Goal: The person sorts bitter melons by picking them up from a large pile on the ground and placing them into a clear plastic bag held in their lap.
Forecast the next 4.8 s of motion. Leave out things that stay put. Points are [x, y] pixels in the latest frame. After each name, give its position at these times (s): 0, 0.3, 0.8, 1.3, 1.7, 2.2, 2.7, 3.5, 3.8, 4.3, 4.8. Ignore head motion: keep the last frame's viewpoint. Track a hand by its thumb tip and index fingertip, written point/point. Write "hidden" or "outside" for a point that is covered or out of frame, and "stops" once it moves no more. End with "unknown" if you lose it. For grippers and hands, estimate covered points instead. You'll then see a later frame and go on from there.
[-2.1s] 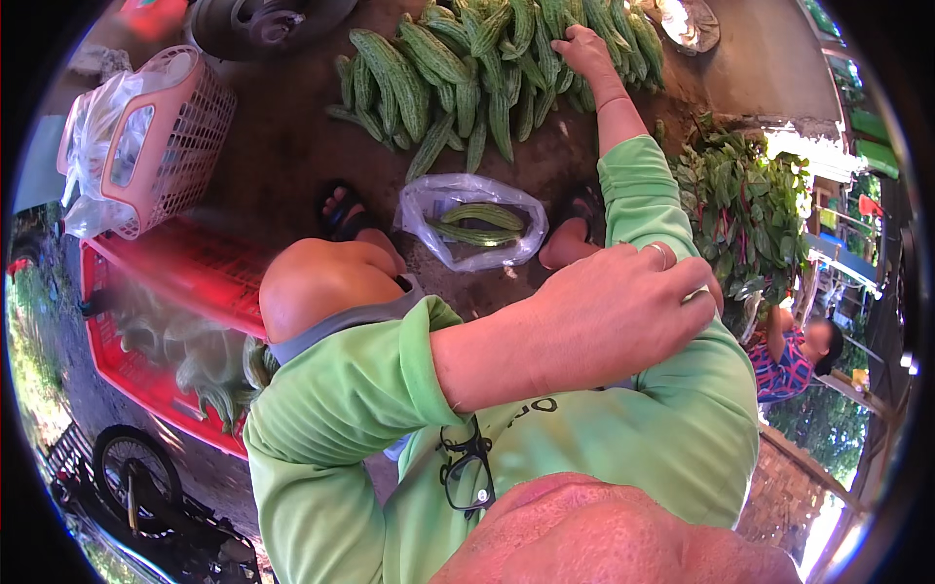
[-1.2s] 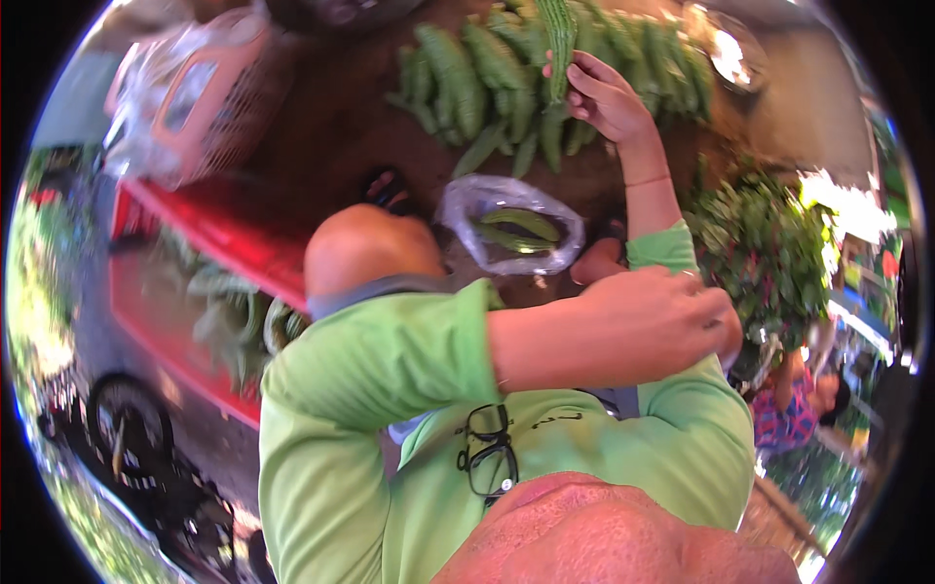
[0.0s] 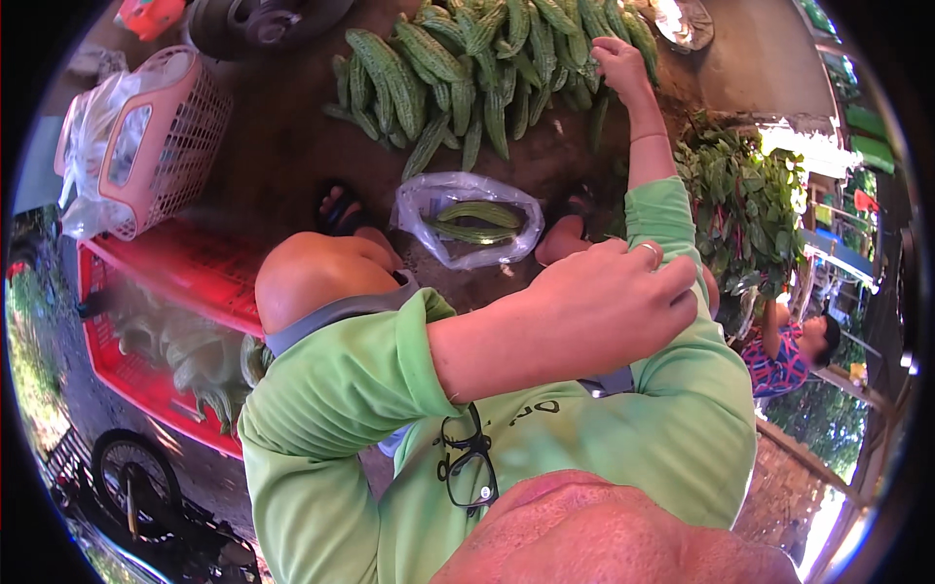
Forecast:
pale bitter melon: hidden hidden hidden [573, 34] [577, 36] [268, 140] hidden hidden hidden hidden hidden
straight bitter melon: hidden hidden hidden hidden [593, 31] [301, 107] [324, 148] [473, 201] [465, 216] [477, 212] [477, 212]
left hand: [648, 327]/[663, 303] [647, 313]/[649, 294] [631, 295]/[650, 266] [621, 303]/[637, 280] [622, 298]/[627, 282] [698, 250]/[677, 228] [662, 284]/[658, 266] [515, 344]/[529, 320] [520, 344]/[530, 317] [516, 344]/[532, 309] [529, 336]/[539, 301]
right hand: [591, 47]/[592, 39] [564, 36]/[579, 19] [548, 26]/[562, 13] [547, 44]/[552, 40] [560, 47]/[567, 41] [281, 140]/[275, 126] [316, 127]/[294, 148] [470, 209]/[460, 189] [469, 225]/[458, 208] [473, 175]/[475, 170] [407, 108]/[424, 102]

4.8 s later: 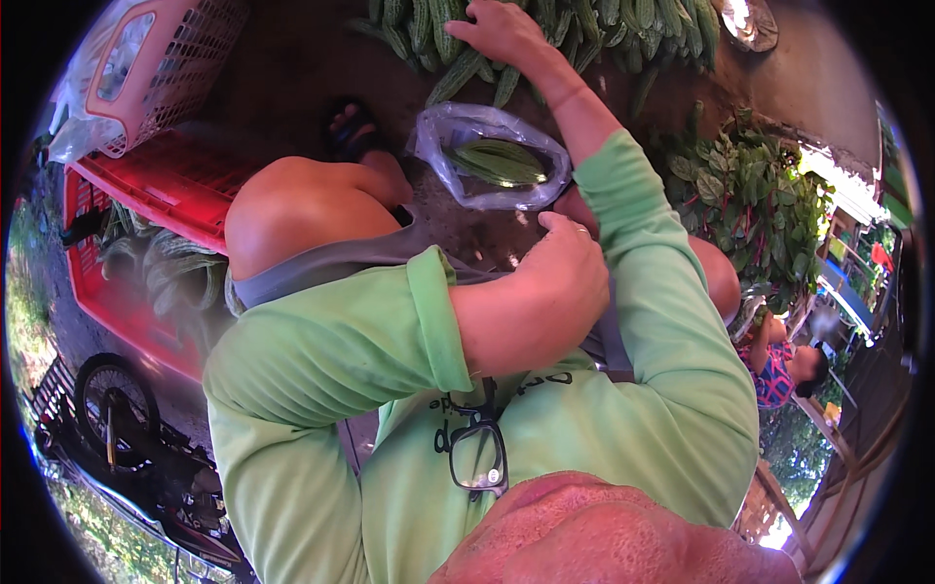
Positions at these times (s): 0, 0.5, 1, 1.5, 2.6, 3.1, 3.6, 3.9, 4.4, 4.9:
clear plastic bag: [492, 156] [492, 156] [501, 159] [500, 161] [505, 156] [508, 150] [510, 148] [501, 151] [518, 160] [497, 151]
thick bitter melon: hidden [447, 13] [482, 55] [511, 119] [516, 131] stops
long bitter melon: hidden hidden hidden hidden hidden [557, 54] [582, 113] [536, 118] [514, 188] [501, 167]
left hand: [551, 301]/[568, 265] [509, 245]/[517, 226] [458, 114]/[458, 102] [471, 98]/[466, 94] [459, 115]/[451, 88] [478, 162]/[438, 166] [462, 195]/[462, 185] [470, 196]/[474, 189] [477, 206]/[473, 184] [484, 176]/[476, 173]
right hand: [453, 27]/[472, 24] [447, 20]/outside [489, 44]/[482, 40] [552, 149]/[535, 123] [539, 97]/[536, 100] [539, 73]/[560, 56] [582, 127]/[583, 125] [547, 148]/[541, 134] [523, 196]/[518, 183] [508, 166]/[508, 163]

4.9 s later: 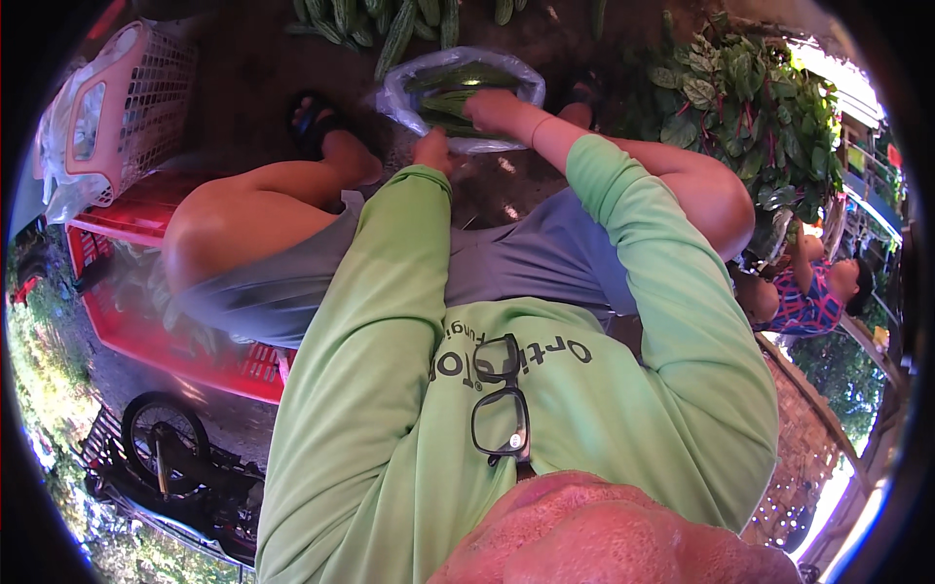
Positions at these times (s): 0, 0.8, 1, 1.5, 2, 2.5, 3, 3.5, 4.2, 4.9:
clear plastic bag: [460, 99] [464, 101] [475, 94] [479, 98] [465, 99] [463, 96] [449, 106] [458, 105] [485, 99] [475, 96]
long bitter melon: [456, 108] [477, 89] [477, 89] [477, 89] hidden hidden hidden hidden hidden hidden
slender bitter melon: hidden hidden outside [514, 26] [510, 54] [465, 89] stops
ridged bitter melon: [396, 39] [396, 39] [396, 39] [396, 39] [396, 39] [396, 39] [397, 39] [376, 42] hidden hidden
green bitter melon: hidden hidden hidden hidden hidden hidden hidden hidden [503, 15] [469, 64]
left hand: [455, 128]/[450, 129] [453, 114]/[457, 127] [461, 110]/[461, 123] [462, 111]/[455, 129] [447, 107]/[444, 118] [445, 110]/[447, 123] [423, 89]/[417, 122] [407, 88]/[396, 113] [454, 50]/[445, 42] [472, 35]/[469, 33]
right hand: [473, 111]/[473, 108] [478, 26]/[485, 20] [484, 18]/[497, 3] [497, 9]/outside [513, 47]/[515, 49] [476, 89]/[481, 110] [396, 34]/[414, 38] [391, 40]/[398, 36] [496, 16]/outside [494, 62]/[492, 61]

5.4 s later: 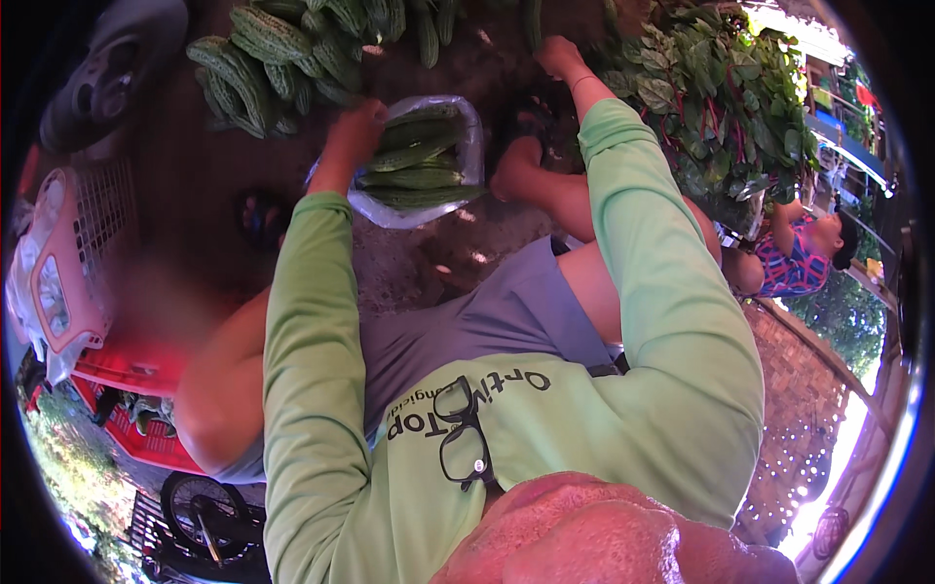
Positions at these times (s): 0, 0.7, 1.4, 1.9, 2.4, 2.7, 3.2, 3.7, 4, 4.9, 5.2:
clear plastic bag: [412, 161] [424, 155] [423, 157] [426, 166] [422, 170] [415, 167] [430, 141] [384, 164] [407, 147] [281, 246] [281, 246]
thin dark bitter melon: [535, 26] [562, 27] hidden hidden hidden hidden hidden hidden hidden hidden hidden
small curved bitter melon: hidden hidden hidden [633, 20] [619, 25] outside outside [124, 418] hidden hidden hidden
left hand: [394, 111]/[395, 105] [395, 111]/[403, 96] [390, 107]/[394, 99] [413, 134]/[410, 99] [414, 136]/[412, 99] [409, 139]/[404, 102] [416, 122]/[414, 105] [441, 114]/[424, 95] [421, 121]/[410, 101] [47, 329]/[40, 316] unknown
right hand: [551, 50]/[559, 55] [590, 51]/[589, 51] [472, 104]/[465, 103] [626, 33]/[629, 26] [621, 32]/[622, 32] outside outside/[510, 8] [110, 388]/[117, 366] [220, 183]/[227, 173] [586, 30]/[583, 20] outside

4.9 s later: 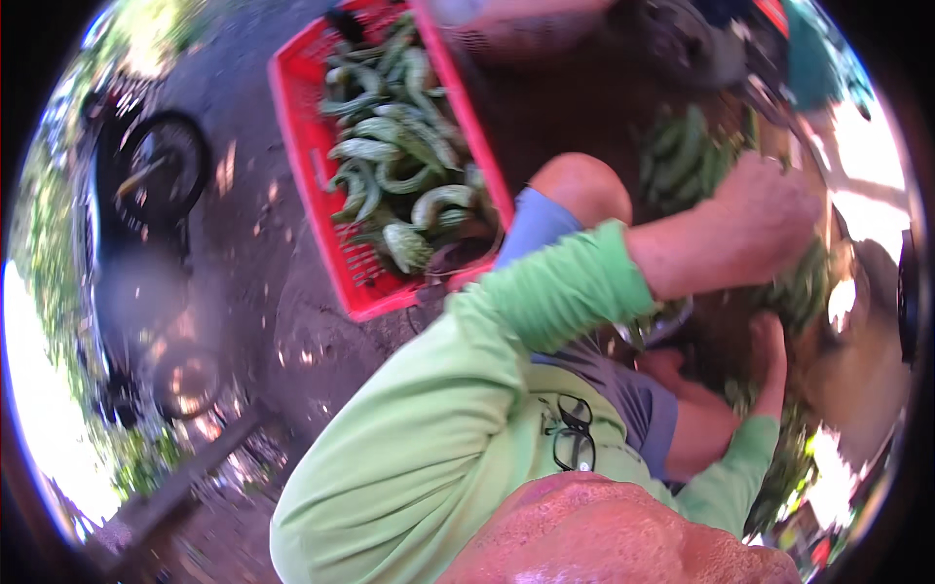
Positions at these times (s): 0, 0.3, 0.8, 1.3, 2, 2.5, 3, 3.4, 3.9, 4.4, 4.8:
short bitter melon: hidden hidden [770, 209] [764, 195] [729, 183] hidden hidden hidden hidden hidden hidden
long curved bitter melon: hidden hidden hidden hidden hidden hidden [754, 171] [762, 185] [481, 68] [411, 136] hidden
curved dark bitter melon: hidden hidden hidden hidden hidden [754, 208] [754, 192] [769, 199] [544, 75] [547, 78] hidden
left hand: [775, 218]/[772, 205] [789, 116]/[780, 104] [695, 332]/[708, 323] [718, 344]/[728, 335] [765, 357]/[778, 347] [755, 359]/[765, 349] [750, 343]/[757, 334] [752, 354]/[758, 346] [786, 362]/[783, 352] [781, 365]/[779, 353] [767, 371]/[776, 357]
right hand: [744, 322]/[747, 317] [746, 277]/[745, 276] [751, 204]/[755, 210] [770, 191]/[767, 185] [737, 164]/[740, 173] [761, 199]/[754, 200] [748, 187]/[763, 188] [769, 192]/[769, 187] [537, 72]/[517, 57] [561, 68]/[527, 58] [562, 112]/[549, 105]

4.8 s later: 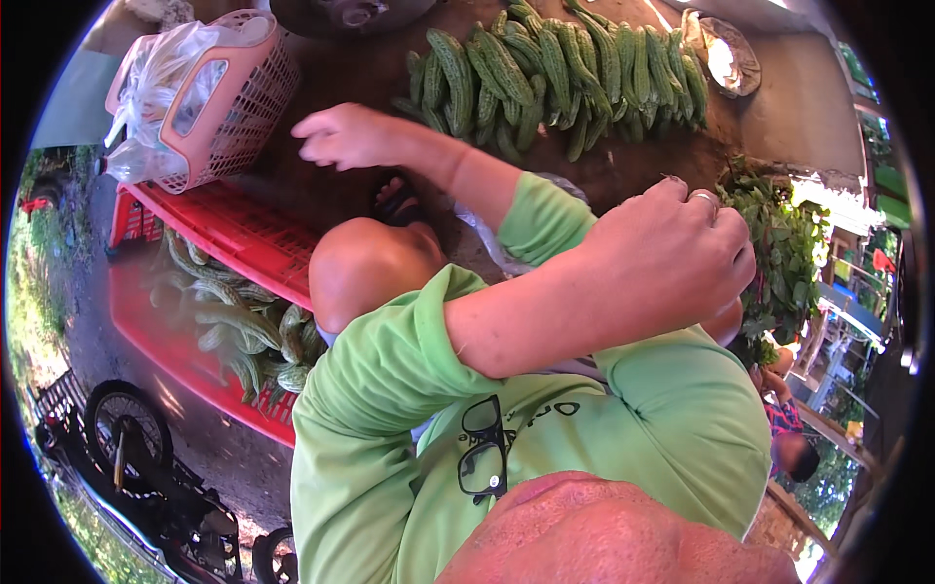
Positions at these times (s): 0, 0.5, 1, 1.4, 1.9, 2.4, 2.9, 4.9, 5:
small pale bitter melon: hidden [596, 91] [357, 102] [237, 370] hidden hidden hidden hidden hidden
large bitter melon: [555, 66] [555, 66] [555, 66] [555, 66] [555, 66] [572, 68] [585, 74] hidden hidden
left hand: [713, 281]/[717, 258] [702, 278]/[707, 261] [694, 287]/[709, 273] [672, 282]/[688, 267] [688, 291]/[697, 281] [674, 286]/[679, 278] [675, 293]/[676, 287] [613, 336]/[623, 300] [612, 335]/[622, 299]
right hand: [323, 150]/[315, 147] [586, 79]/[597, 68] [360, 143]/[352, 127] [453, 102]/[446, 92] [588, 101]/[604, 86] [566, 104]/[578, 93] [575, 114]/[566, 104] [522, 88]/[530, 89] [506, 74]/[515, 74]

